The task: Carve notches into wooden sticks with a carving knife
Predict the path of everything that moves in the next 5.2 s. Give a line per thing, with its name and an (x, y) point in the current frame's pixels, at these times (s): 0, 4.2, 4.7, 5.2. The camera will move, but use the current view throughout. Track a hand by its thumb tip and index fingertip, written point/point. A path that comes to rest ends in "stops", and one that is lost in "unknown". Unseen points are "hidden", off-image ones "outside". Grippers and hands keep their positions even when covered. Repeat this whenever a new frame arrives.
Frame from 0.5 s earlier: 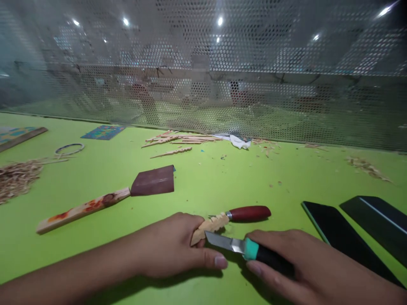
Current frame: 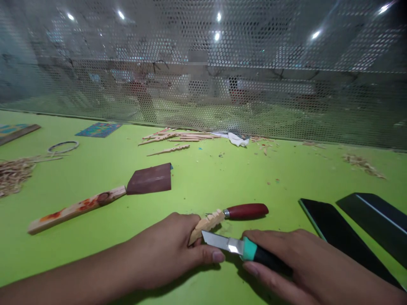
black and teal utility knife: (249, 249) hidden (240, 248) (242, 234)
thin notched wooden stick: (196, 233) (192, 223) stops
left hand: (224, 257)/(206, 254) (223, 228)/(214, 233) (221, 227)/(212, 235) (225, 233)/(214, 232)

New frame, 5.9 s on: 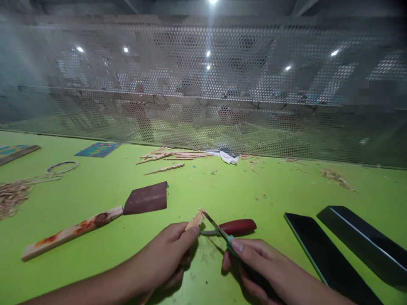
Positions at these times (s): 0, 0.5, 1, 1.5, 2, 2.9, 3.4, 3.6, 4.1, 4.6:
left hand: (205, 222)/(198, 243) (198, 230)/(193, 242) (196, 232)/(192, 243) (205, 227)/(195, 245) (206, 227)/(190, 249) (205, 233)/(189, 252) (206, 236)/(189, 256) (208, 236)/(188, 258) (208, 230)/(192, 255) (200, 225)/(196, 253)
right hand: (228, 239)/(225, 267) (228, 239)/(223, 268) (226, 240)/(223, 269) (228, 232)/(222, 260) stops

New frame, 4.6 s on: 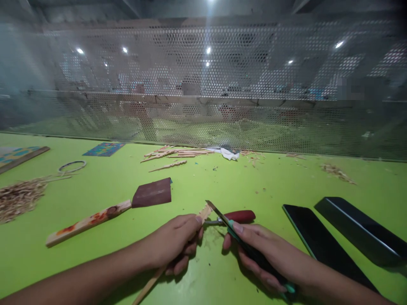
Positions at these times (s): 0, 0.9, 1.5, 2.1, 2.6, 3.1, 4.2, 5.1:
black and teal utility knife: (232, 228) (232, 229) (232, 229) (230, 231) (232, 231) (231, 237) (236, 191) hidden
thin notched wooden stick: (196, 222) (197, 223) (194, 227) (190, 234) (191, 238) (192, 234) (185, 242) (186, 241)
brown sandpaper sheet: (153, 193) (153, 193) (153, 193) (153, 193) (153, 193) (153, 193) (152, 194) (160, 165)
left hand: (203, 215)/(199, 239) (205, 217)/(201, 239) (208, 231)/(203, 238) (216, 234)/(206, 251) (217, 241)/(208, 252) (215, 238)/(208, 241) (217, 230)/(200, 247) (211, 221)/(204, 238)
right hand: (230, 222)/(224, 247) (230, 222)/(224, 248) (230, 223)/(225, 247) (231, 223)/(224, 249) (229, 232)/(224, 251) (227, 240)/(223, 257) (173, 194)/(170, 184) (207, 186)/(205, 177)

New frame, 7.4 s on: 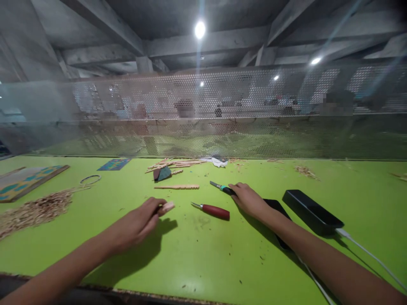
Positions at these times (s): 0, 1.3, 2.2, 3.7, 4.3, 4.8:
black and teal utility knife: (227, 190) (242, 173) (210, 213) (211, 208) (212, 202) (211, 205)
thick wooden stick with orange stains: (156, 213) (204, 167) (180, 237) (200, 247) (193, 238) (189, 239)
left hand: (161, 212)/(164, 211) (210, 174)/(208, 168) (192, 234)/(190, 221) (204, 248)/(202, 230) (203, 244)/(196, 224) (188, 233)/(193, 225)
right hand: (228, 196)/(227, 188) (238, 178)/(240, 170) (212, 220)/(217, 220) (214, 216)/(217, 217) (215, 209)/(215, 208) (215, 215)/(214, 212)

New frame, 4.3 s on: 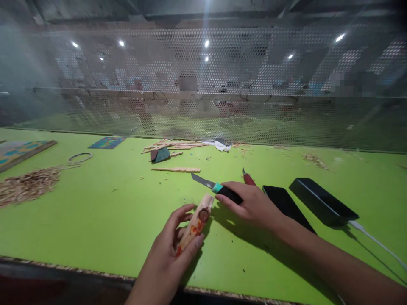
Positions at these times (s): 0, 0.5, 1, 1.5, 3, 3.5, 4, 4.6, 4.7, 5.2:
black and teal utility knife: (218, 188) (218, 192) (218, 198) (215, 206) (215, 206) (215, 206) (213, 206) (207, 229) (207, 228) (208, 216)
thick wooden stick with orange stains: (194, 227) (189, 228) (184, 233) (178, 244) (177, 245) (174, 245) (179, 242) stops
left hand: (204, 232)/(196, 210) (188, 221)/(193, 211) (188, 219)/(197, 222) (188, 220)/(193, 232) (187, 220)/(189, 229) (179, 216)/(189, 228) (199, 230)/(192, 217) (204, 229)/(199, 225) (201, 227)/(198, 228) (198, 221)/(197, 229)
right hand: (218, 195)/(217, 194) (218, 201)/(217, 198) (218, 207)/(215, 200) (216, 218)/(212, 206) (216, 215)/(213, 207) (216, 216)/(212, 206) (215, 217)/(213, 208) (208, 243)/(208, 227) (208, 241)/(208, 225) (210, 229)/(208, 214)

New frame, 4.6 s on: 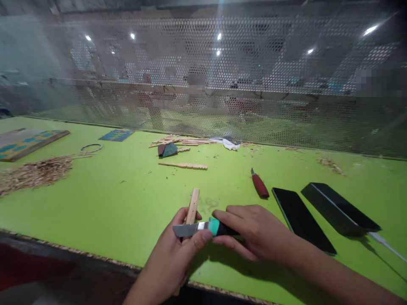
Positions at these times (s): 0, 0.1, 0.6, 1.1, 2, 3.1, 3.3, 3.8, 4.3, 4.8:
black and teal utility knife: (214, 226) (214, 225) (215, 213) (226, 195) (224, 202) (211, 229) (210, 230) (209, 228) (233, 184) (217, 208)
thick wooden stick with orange stains: (187, 237) (187, 237) (187, 237) (186, 236) (191, 237) (187, 230) stops
left hand: (211, 227)/(205, 222) (209, 224)/(204, 225) (206, 218)/(203, 225) (207, 216)/(203, 220) (202, 235)/(199, 207) (211, 231)/(201, 220) (209, 229)/(199, 215) (206, 223)/(195, 213) (205, 221)/(199, 220) (205, 220)/(197, 210)
right hand: (215, 240)/(214, 225) (215, 239)/(214, 222) (218, 227)/(215, 212) (227, 204)/(226, 191) (225, 211)/(223, 201) (214, 246)/(214, 226) (211, 244)/(212, 225) (210, 242)/(210, 225) (235, 192)/(230, 177) (220, 217)/(215, 205)

